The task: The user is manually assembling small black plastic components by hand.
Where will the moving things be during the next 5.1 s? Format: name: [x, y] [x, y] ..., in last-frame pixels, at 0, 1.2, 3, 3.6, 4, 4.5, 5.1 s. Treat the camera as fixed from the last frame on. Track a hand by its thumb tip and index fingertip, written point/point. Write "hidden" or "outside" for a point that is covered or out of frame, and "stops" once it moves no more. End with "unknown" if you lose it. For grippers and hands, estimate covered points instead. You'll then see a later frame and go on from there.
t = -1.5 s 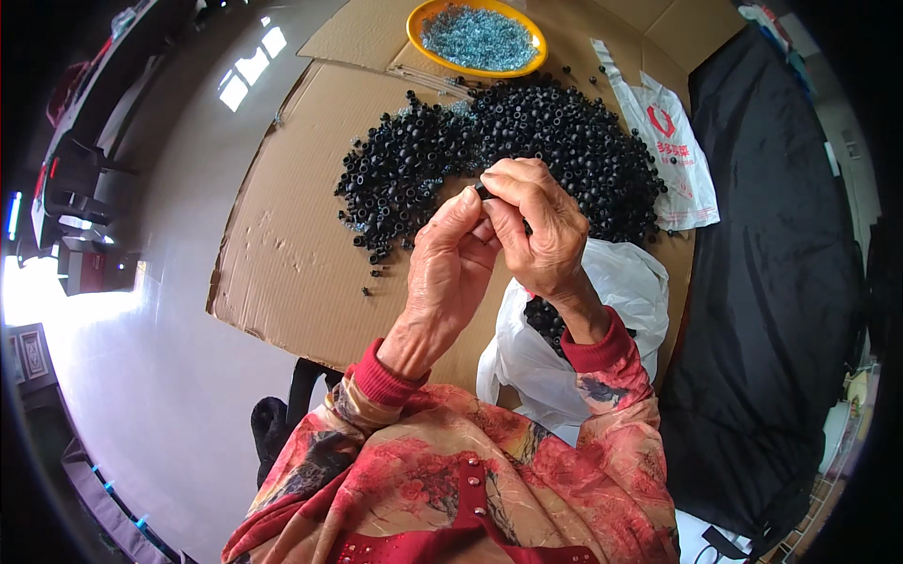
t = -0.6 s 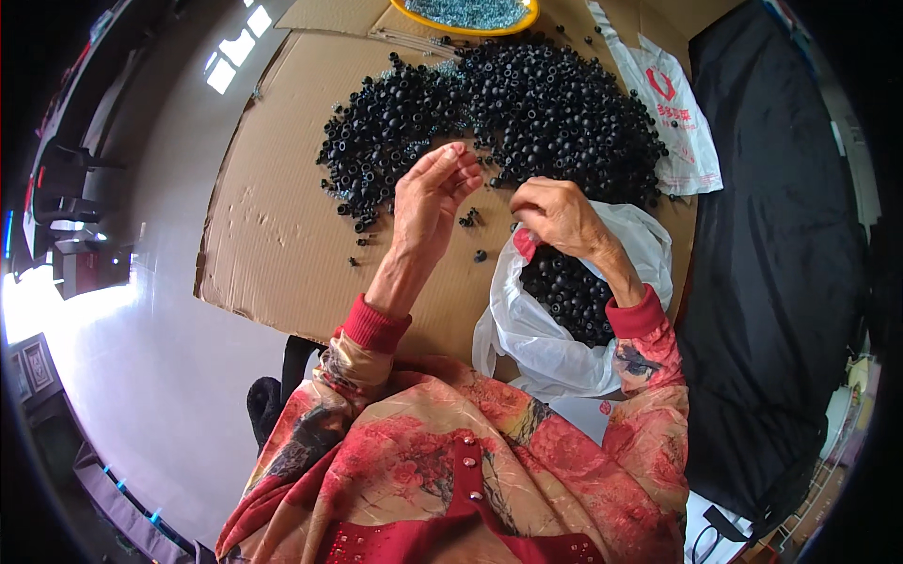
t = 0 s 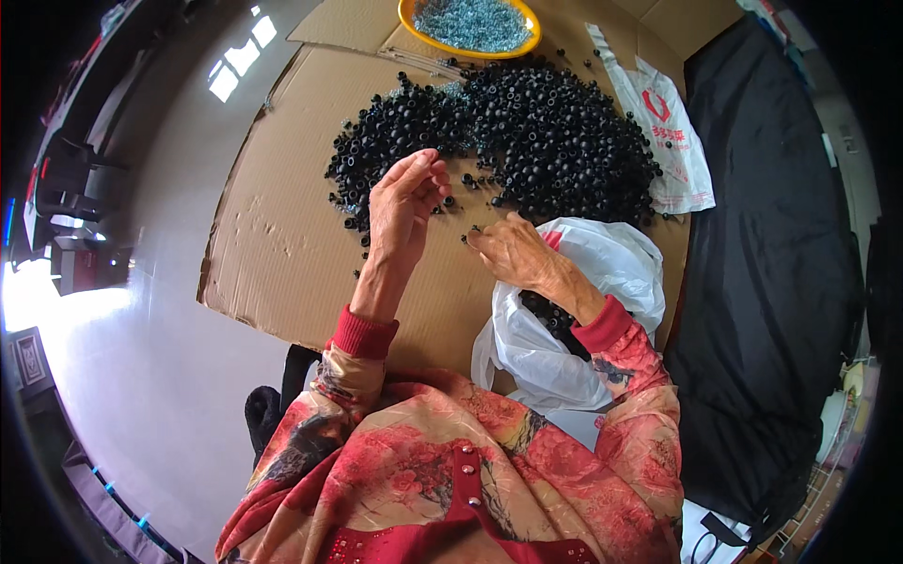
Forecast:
round black plastic shell: [467, 238] [467, 154] [386, 139] [393, 140] [406, 144] [438, 154] [465, 164]
left hand: [421, 158]/[434, 153] [445, 146]/[461, 139] [372, 143]/[391, 138] [378, 145]/[394, 142] [392, 147]/[409, 144] [421, 158]/[443, 157] [452, 164]/[473, 169]
right hand: [485, 252]/[483, 244] [475, 173]/[474, 139] [470, 148]/[464, 145] [487, 158]/[482, 158] [525, 214]/[521, 210] [517, 210]/[520, 213] [477, 171]/[477, 156]

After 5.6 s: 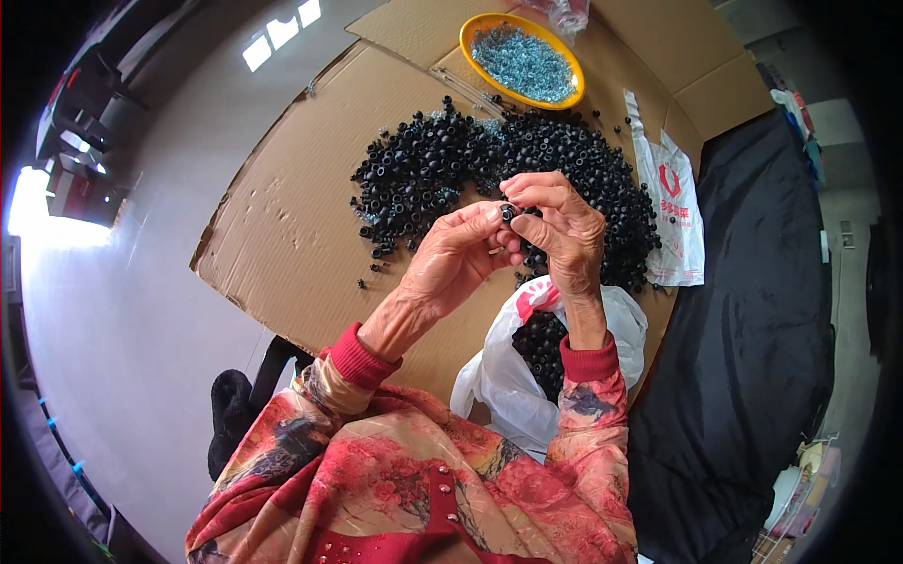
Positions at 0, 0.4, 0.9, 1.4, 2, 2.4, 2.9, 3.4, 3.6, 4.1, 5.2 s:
round black plastic shell: [508, 213] [503, 211] [499, 209] [463, 181] [475, 186] [500, 202] [502, 209] [502, 216] [505, 217] [516, 220] [518, 223]
small black plastic plunger: hidden hidden hidden hidden [503, 204] [527, 193] [517, 205] [521, 208] [522, 209] [541, 212] [530, 221]
left hand: [491, 206]/[507, 213] [490, 205]/[506, 209] [485, 204]/[504, 208] [446, 176]/[466, 174] [455, 187]/[477, 187] [481, 198]/[507, 195] [482, 205]/[505, 202] [484, 210]/[505, 205] [487, 213]/[509, 205] [497, 215]/[520, 216] [500, 217]/[520, 217]
right hand: [514, 220]/[518, 202] [505, 220]/[515, 205] [509, 217]/[512, 201] [516, 208]/[514, 209] [506, 209]/[505, 199] [532, 198]/[521, 183] [527, 210]/[521, 192] [525, 216]/[523, 201] [529, 214]/[528, 196] [548, 216]/[549, 203] [537, 223]/[540, 212]

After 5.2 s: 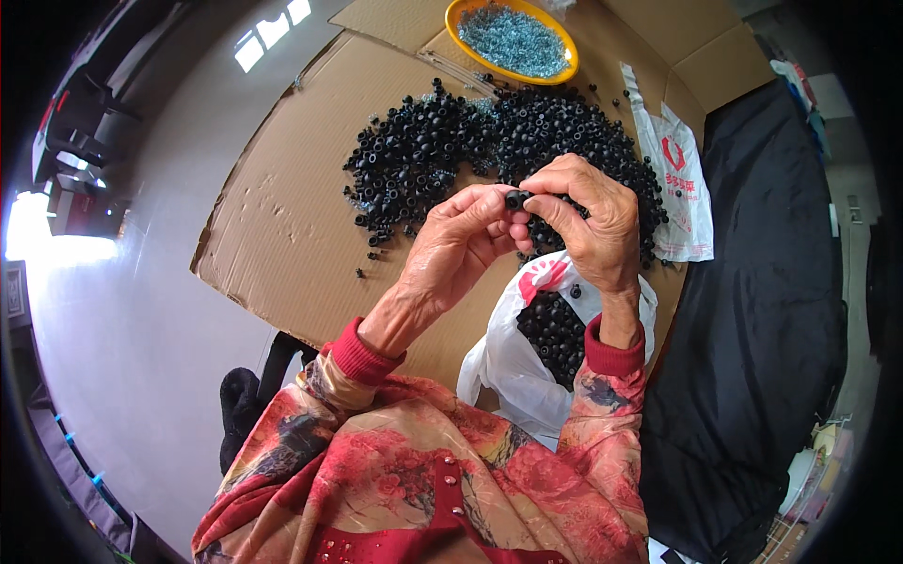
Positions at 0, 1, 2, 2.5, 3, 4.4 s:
white plastic bag of black parts: [550, 343] [550, 343] [550, 343] [550, 343] [550, 343] [568, 339]
round black plastic shell: [512, 200] [518, 195] [522, 177] [519, 180] [509, 181] hidden
small black plastic plunger: [523, 197] [528, 186] [532, 170] hidden hidden hidden
left hand: [493, 195]/[514, 194] [496, 188]/[518, 189] [498, 174]/[517, 171] [492, 179]/[510, 172] [493, 175]/[510, 165] [531, 276]/[529, 275]
right hand: [532, 199]/[534, 188] [535, 190]/[531, 176] [542, 186]/[548, 168] [527, 194]/[537, 169] [516, 199]/[523, 182] [616, 271]/[619, 272]

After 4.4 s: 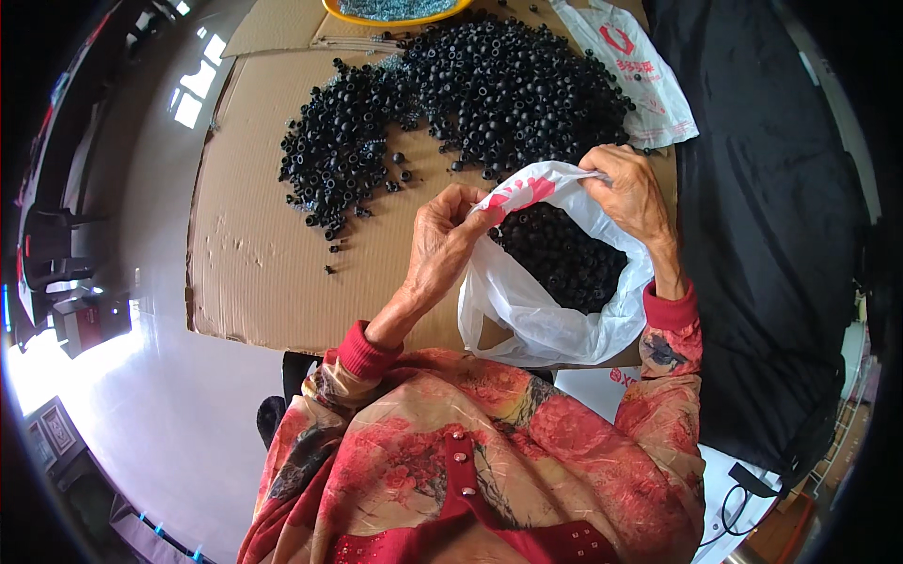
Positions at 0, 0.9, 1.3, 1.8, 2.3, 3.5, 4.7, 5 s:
white plastic bag of black parts: [556, 264] [544, 273] [533, 275] stops
round black plastic shell: hidden [396, 177] [408, 175] [412, 155] [439, 115] [309, 117] [324, 128] [325, 130]
left hand: [494, 210]/[494, 209] [531, 292]/[533, 250] [331, 513]/[369, 473] outside outside [301, 126]/[324, 111] [315, 133]/[334, 127] [316, 136]/[337, 130]
right hand: [587, 174]/[591, 174] [474, 145]/[474, 134] [423, 172]/[418, 163] [423, 158]/[416, 155] [466, 110]/[439, 118] [431, 81]/[425, 75] [438, 105]/[426, 102] [428, 128]/[420, 128]

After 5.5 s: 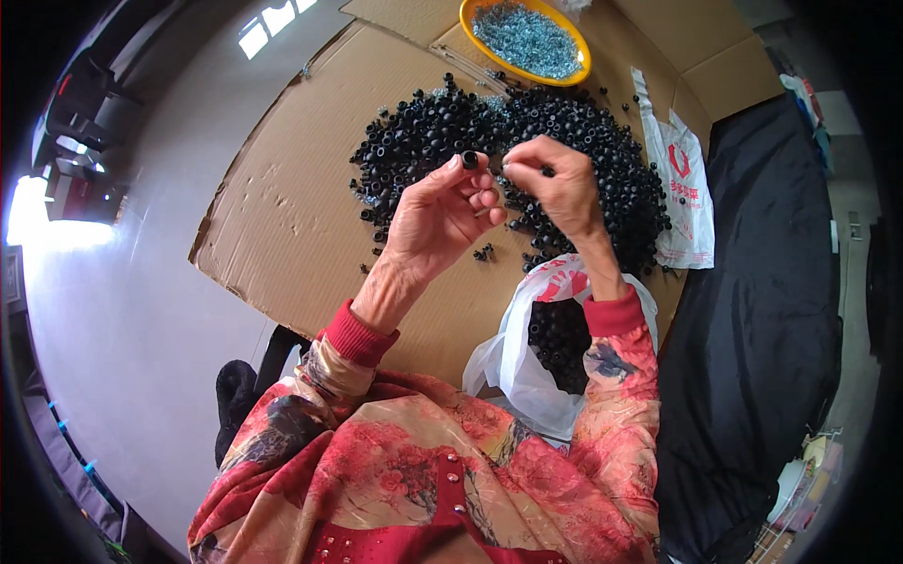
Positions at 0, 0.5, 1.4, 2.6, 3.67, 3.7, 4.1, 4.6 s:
round black plastic shell: [470, 159] [500, 175] [475, 160] [521, 198] [522, 195] [523, 195] [527, 201] [530, 210]
left hand: [451, 155]/[481, 160] [480, 171]/[500, 179] [461, 160]/[479, 165] [504, 193]/[526, 196] [506, 193]/[525, 198] [507, 193]/[525, 198] [507, 197]/[527, 202] [510, 205]/[529, 207]
right hand: [513, 171]/[510, 163] [514, 178]/[513, 168] [516, 188]/[511, 176] [546, 204]/[535, 193] [547, 205]/[547, 188] [547, 205]/[547, 188] [547, 204]/[545, 189] [551, 210]/[546, 196]

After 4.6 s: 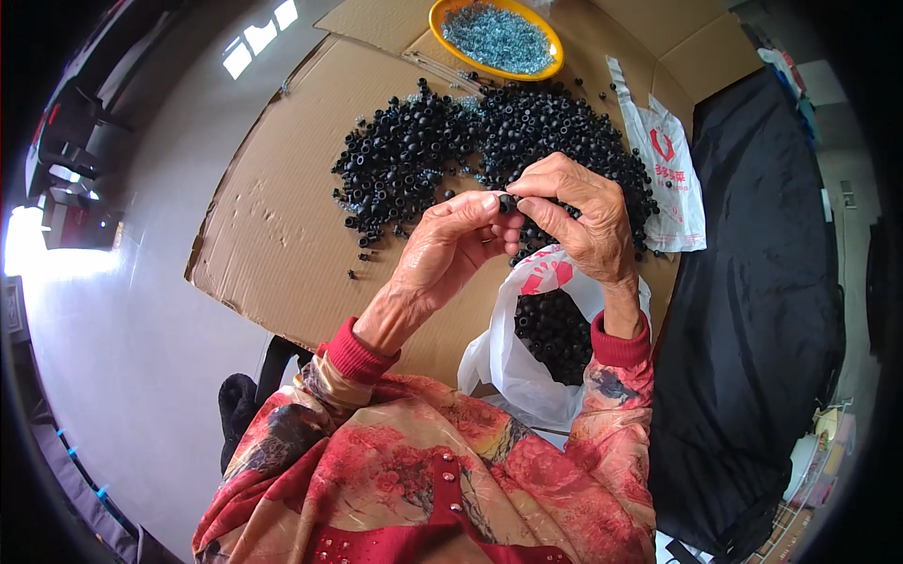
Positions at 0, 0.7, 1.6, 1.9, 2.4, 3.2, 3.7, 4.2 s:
round black plastic shell: hidden hidden hidden hidden hidden hidden [485, 183] [486, 203]
left hand: [486, 200]/[506, 201] [486, 197]/[508, 202] [488, 197]/[505, 201] [489, 203]/[508, 208] [499, 213]/[515, 215] [433, 167]/[446, 166] [449, 179]/[462, 179] [472, 197]/[489, 201]
right hand: [526, 201]/[519, 187] [524, 198]/[525, 185] [516, 210]/[524, 186] [518, 214]/[521, 191] [522, 224]/[530, 208] [510, 193]/[514, 187] [490, 195]/[498, 186] [492, 212]/[493, 194]

